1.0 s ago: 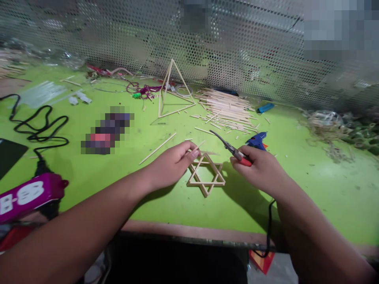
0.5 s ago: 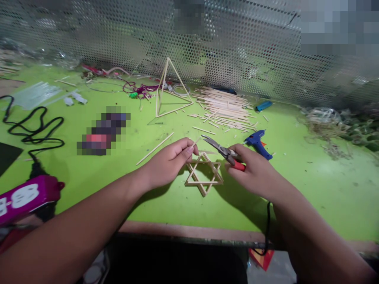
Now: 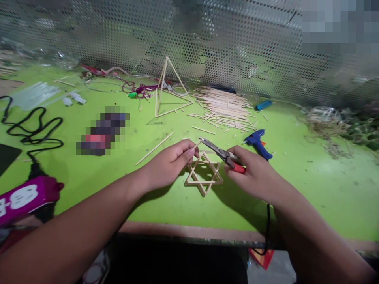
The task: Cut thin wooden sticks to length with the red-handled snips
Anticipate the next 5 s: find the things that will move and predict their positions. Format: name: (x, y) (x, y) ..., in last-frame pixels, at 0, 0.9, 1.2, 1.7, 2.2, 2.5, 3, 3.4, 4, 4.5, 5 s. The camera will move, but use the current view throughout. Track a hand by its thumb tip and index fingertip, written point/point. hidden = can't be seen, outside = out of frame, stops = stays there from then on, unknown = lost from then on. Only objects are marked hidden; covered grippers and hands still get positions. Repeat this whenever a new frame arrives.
red-handled snips: (227, 158) (227, 158) (227, 159) (225, 159) (226, 159) (228, 160) (229, 155) (226, 158) (227, 159) (227, 159) (234, 147)
short wooden stick: (194, 148) (195, 148) (195, 148) (194, 147) (195, 148) (193, 150) (193, 148) (194, 148) (194, 148) (194, 150) (184, 138)
left hand: (198, 150)/(196, 161) (198, 151)/(196, 161) (198, 150)/(195, 161) (197, 150)/(194, 160) (197, 151)/(193, 161) (198, 152)/(194, 162) (197, 149)/(197, 159) (198, 151)/(196, 161) (198, 151)/(194, 162) (198, 153)/(196, 163) (187, 138)/(190, 143)
right hand: (227, 169)/(229, 165) (228, 171)/(230, 167) (227, 171)/(230, 169) (224, 170)/(230, 170) (225, 169)/(235, 172) (228, 169)/(240, 173) (228, 166)/(233, 164) (225, 169)/(229, 167) (226, 170)/(232, 169) (226, 169)/(237, 172) (229, 155)/(237, 160)

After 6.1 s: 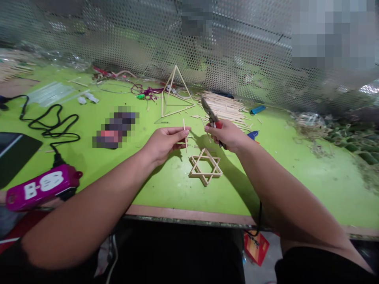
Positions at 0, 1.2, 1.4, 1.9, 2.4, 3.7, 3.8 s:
red-handled snips: (214, 120) (220, 131) (218, 130) (204, 125) (196, 132) stops
short wooden stick: (185, 135) (197, 143) (196, 144) (183, 149) stops
short wooden stick: (207, 126) (201, 144) (200, 145) (186, 151) stops
left hand: (195, 132)/(190, 130) (211, 150)/(202, 147) (208, 148)/(201, 145) (190, 151)/(189, 147) (186, 154)/(187, 151) (191, 155)/(187, 149) (191, 156)/(187, 149)
right hand: (201, 128)/(207, 132) (197, 143)/(201, 142) (197, 140)/(199, 140) (185, 142)/(189, 141) (182, 147)/(185, 146) stops

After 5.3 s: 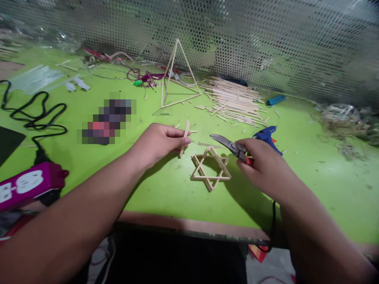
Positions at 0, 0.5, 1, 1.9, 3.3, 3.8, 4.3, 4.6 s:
red-handled snips: (237, 149) (235, 150) (231, 152) (230, 154) stops
short wooden stick: (185, 137) (187, 137) (197, 147) (198, 148) (198, 149) stops
short wooden stick: (184, 142) (196, 143) hidden hidden hidden hidden hidden hidden
left hand: (198, 142)/(190, 136) (200, 142)/(194, 136) (205, 153)/(203, 146) (204, 155)/(205, 149) (205, 156)/(204, 152) (206, 156)/(205, 154) (207, 157)/(207, 158) (208, 159)/(207, 158)
right hand: (241, 159)/(234, 152) (239, 160)/(233, 153) (235, 162)/(230, 155) (234, 165)/(228, 158) (233, 166)/(228, 161) (231, 165)/(234, 166) (228, 163)/(237, 168) (228, 163)/(238, 169)

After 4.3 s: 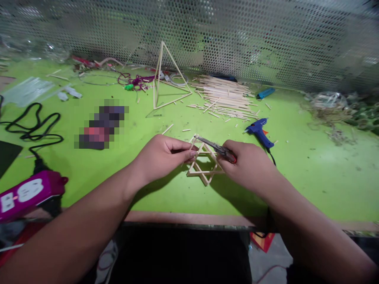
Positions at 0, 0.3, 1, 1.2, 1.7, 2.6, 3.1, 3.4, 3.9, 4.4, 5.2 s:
red-handled snips: (221, 151) (222, 151) (223, 148) (227, 145) (225, 147) (222, 150) (226, 149) (232, 143) (228, 143) (228, 133) hidden
short wooden stick: (191, 148) (191, 148) (190, 148) (189, 146) (191, 143) (190, 143) (191, 143) (189, 143) (189, 142) (170, 132) (168, 129)
left hand: (199, 153)/(199, 154) (201, 155)/(200, 154) (197, 154)/(198, 152) (194, 153)/(196, 151) (190, 148)/(198, 145) (192, 148)/(198, 146) (192, 149)/(197, 145) (191, 148)/(194, 144) (193, 147)/(193, 143) (183, 132)/(177, 126) (177, 126)/(173, 124)
right hand: (221, 158)/(230, 161) (221, 157)/(231, 162) (222, 154)/(232, 161) (227, 152)/(235, 156) (226, 155)/(229, 152) (225, 156)/(232, 158) (226, 155)/(237, 159) (230, 150)/(241, 156) (227, 150)/(233, 151) (232, 144)/(229, 133) (188, 139)/(199, 140)

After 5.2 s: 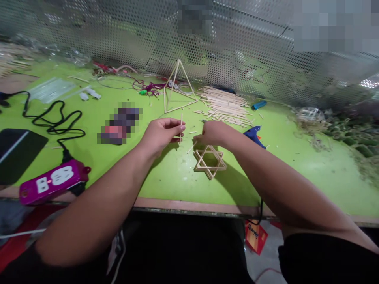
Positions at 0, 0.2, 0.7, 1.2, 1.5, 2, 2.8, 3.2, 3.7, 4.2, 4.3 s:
short wooden stick: (181, 129) (181, 128) (180, 130) (190, 135) (192, 136) (192, 137) (193, 137) (193, 147) (191, 149) (192, 145) (192, 143)
short wooden stick: (191, 148) (194, 146) (194, 142) (194, 136) (193, 136) (191, 136) (193, 137) (192, 147) (191, 149) (192, 145) (192, 144)
left hand: (188, 128)/(185, 125) (188, 128)/(184, 125) (189, 128)/(185, 125) (197, 137)/(193, 132) (199, 140)/(194, 135) (199, 140)/(194, 138) (196, 142)/(194, 141) (201, 147)/(193, 144) (199, 149)/(193, 146) (200, 143)/(193, 139) (198, 141)/(193, 136)
right hand: (194, 139)/(204, 141) (195, 140)/(199, 139) (190, 132)/(193, 135) (192, 134)/(193, 131) (192, 135)/(192, 134) (190, 135)/(193, 135) (192, 136)/(194, 136) (190, 139)/(194, 137) (191, 140)/(194, 138) (192, 133)/(195, 133) (192, 131)/(195, 131)

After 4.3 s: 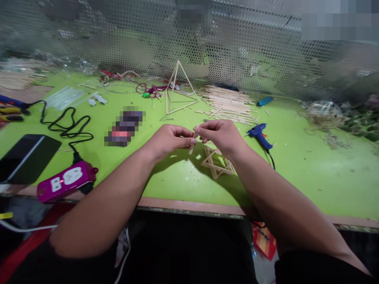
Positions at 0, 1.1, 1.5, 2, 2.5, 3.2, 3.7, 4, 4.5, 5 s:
red-handled snips: (211, 126) (211, 126) (211, 126) (211, 126) (211, 126) (240, 124) (229, 130) stops
short wooden stick: (192, 143) (207, 132) (213, 127) hidden hidden hidden hidden hidden hidden hidden
short wooden stick: (194, 144) hidden hidden hidden hidden (190, 121) stops
long wooden stick: hidden (180, 132) (181, 131) (171, 117) (190, 113) (186, 115) (184, 128) (186, 131) stops
left hand: (198, 140)/(193, 136) (171, 141)/(174, 144) (171, 138)/(175, 138) (176, 114)/(172, 115) (184, 124)/(197, 118) (187, 126)/(190, 125) (190, 127)/(192, 130) (191, 129)/(194, 133) stops

